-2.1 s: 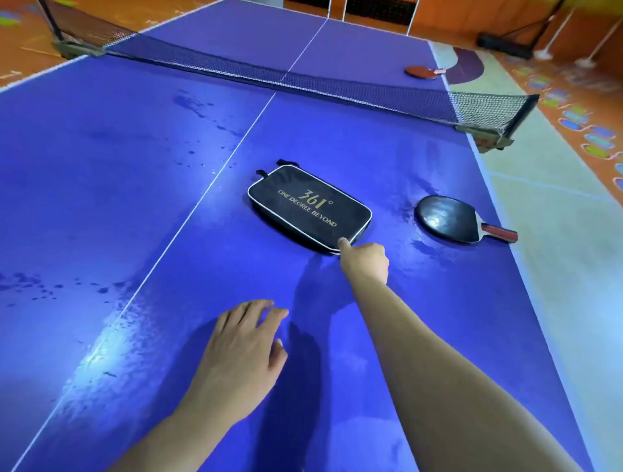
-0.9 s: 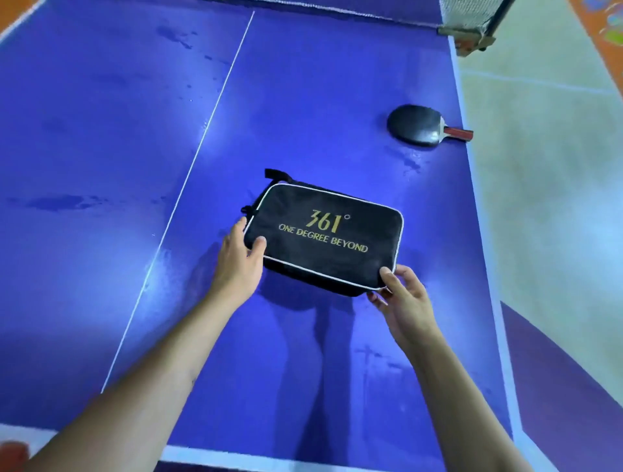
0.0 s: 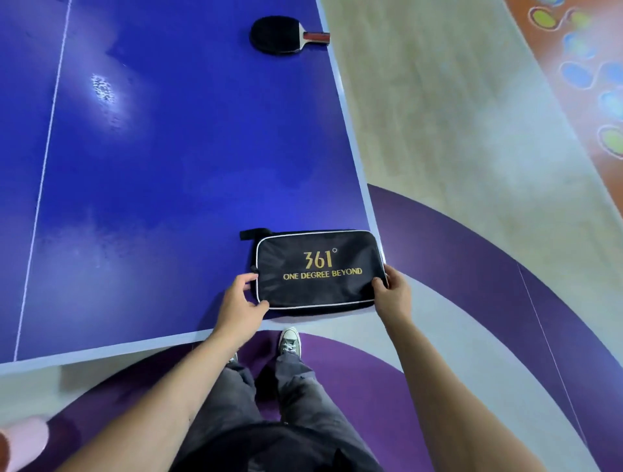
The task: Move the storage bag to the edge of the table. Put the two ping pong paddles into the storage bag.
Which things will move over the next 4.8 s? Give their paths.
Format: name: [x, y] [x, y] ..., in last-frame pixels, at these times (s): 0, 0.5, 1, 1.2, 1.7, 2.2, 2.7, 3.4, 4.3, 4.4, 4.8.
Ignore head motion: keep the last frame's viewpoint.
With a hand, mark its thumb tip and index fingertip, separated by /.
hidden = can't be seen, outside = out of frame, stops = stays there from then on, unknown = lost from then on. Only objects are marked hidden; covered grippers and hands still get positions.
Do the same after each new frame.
left hand: [265, 304]/[260, 279] [277, 322]/[274, 295] [351, 291]/[350, 265] [409, 260]/[402, 237] [465, 188]/[453, 169] [466, 62]/[456, 48] outside outside outside outside outside
right hand: [376, 284]/[368, 271] [375, 293]/[387, 273] [401, 276]/[403, 248] [445, 246]/[444, 213] [492, 164]/[483, 136] [493, 36]/[484, 12] outside outside outside outside outside

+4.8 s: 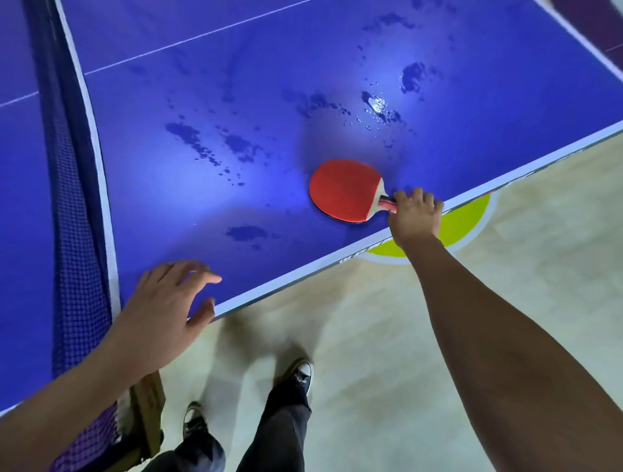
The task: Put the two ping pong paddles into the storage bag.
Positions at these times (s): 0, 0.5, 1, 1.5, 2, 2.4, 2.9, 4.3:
red ping pong paddle: [350, 192] [315, 201] [90, 209] outside outside outside outside outside
left hand: [209, 303]/[212, 285] [154, 292]/[163, 275] outside outside outside outside outside outside
right hand: [400, 214]/[402, 202] [337, 243]/[351, 235] [97, 276]/[124, 264] outside outside outside outside outside

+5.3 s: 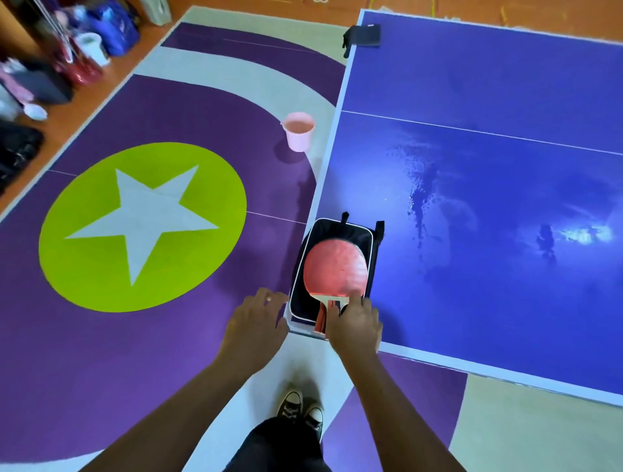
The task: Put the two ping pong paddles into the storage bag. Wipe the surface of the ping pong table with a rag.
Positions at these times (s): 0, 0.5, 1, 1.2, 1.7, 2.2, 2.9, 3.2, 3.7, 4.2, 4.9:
left hand: [281, 321]/[282, 305] [222, 233]/[225, 223] [164, 122]/[173, 118] [172, 93]/[179, 92] [180, 8]/[186, 12] outside outside outside outside outside [405, 13]/[403, 24]
right hand: [335, 304]/[350, 295] [276, 232]/[283, 205] [209, 135]/[220, 114] [211, 109]/[224, 94] [210, 20]/[221, 16] outside outside outside outside [361, 11]/[364, 19] [382, 28]/[376, 35]

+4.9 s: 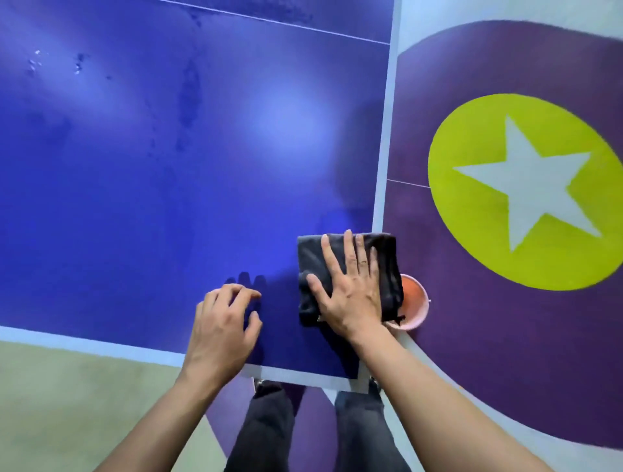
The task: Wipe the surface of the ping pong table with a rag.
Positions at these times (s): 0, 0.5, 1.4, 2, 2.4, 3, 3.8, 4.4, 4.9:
dark gray rag: [349, 278] [352, 202] [367, 61] [341, 203] [318, 336] [300, 264] [338, 49] [301, 119] [253, 274]
left hand: [252, 313]/[253, 303] [279, 203]/[279, 181] [272, 141]/[269, 117] [270, 139]/[270, 119] [245, 240]/[249, 213] [218, 221]/[224, 199] [252, 103]/[258, 83] [238, 109]/[246, 94] [149, 277]/[161, 251]
right hand: [312, 276]/[328, 239] [326, 186]/[338, 159] [346, 46]/[352, 30] [317, 194]/[326, 165] [291, 335]/[298, 298] [268, 259]/[276, 227] [315, 39]/[322, 19] [274, 109]/[280, 86] [220, 269]/[228, 236]

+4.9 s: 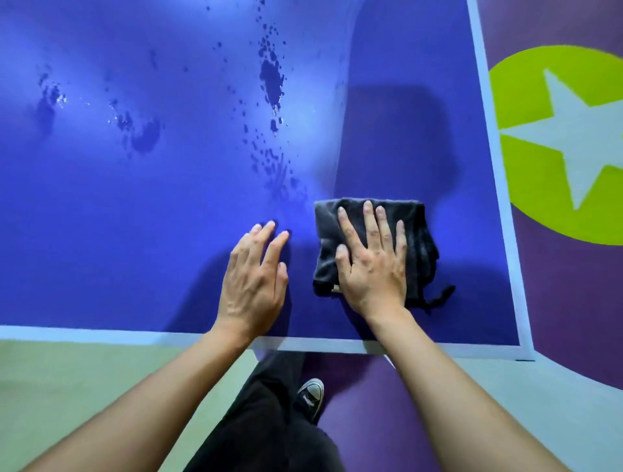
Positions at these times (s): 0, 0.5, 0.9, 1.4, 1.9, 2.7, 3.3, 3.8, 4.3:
dark gray rag: [373, 251] [333, 276] [332, 126] outside [281, 41] [218, 304] [219, 144] [234, 4] [182, 57]
left hand: [278, 263]/[280, 237] [247, 294]/[248, 265] [235, 155]/[235, 128] [217, 109]/[215, 85] [218, 108]/[217, 87] [135, 317]/[144, 284] [111, 162]/[116, 143] [101, 116]/[99, 90] [102, 115]/[103, 94]
right hand: [343, 248]/[346, 212] [302, 271]/[306, 234] [305, 122]/[313, 94] outside [257, 41]/[255, 19] [191, 304]/[192, 267] [191, 141]/[198, 113] [210, 1]/outside [156, 60]/[160, 37]

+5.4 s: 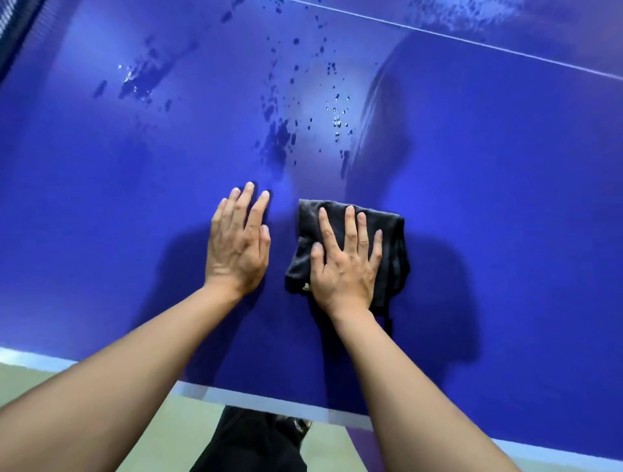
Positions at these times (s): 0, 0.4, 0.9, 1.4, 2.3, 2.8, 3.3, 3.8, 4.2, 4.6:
dark gray rag: [348, 253] [372, 99] [384, 66] [520, 78] [563, 105] [376, 91] [581, 158] outside [534, 172] [354, 172]
left hand: [262, 227]/[261, 195] [280, 142]/[282, 120] [352, 137]/[357, 117] [464, 171]/[469, 144] [450, 169]/[449, 141] [377, 198]/[375, 167] [513, 239]/[512, 208] [516, 244]/[515, 213] [396, 269]/[388, 235] [375, 292]/[372, 256]
right hand: [319, 246]/[328, 213] [349, 91]/[355, 66] [361, 54]/[363, 37] [500, 67]/[505, 48] [535, 97]/[540, 75] [355, 95]/[351, 69] [562, 149]/[566, 126] outside [506, 166]/[513, 141] [330, 180]/[325, 150]

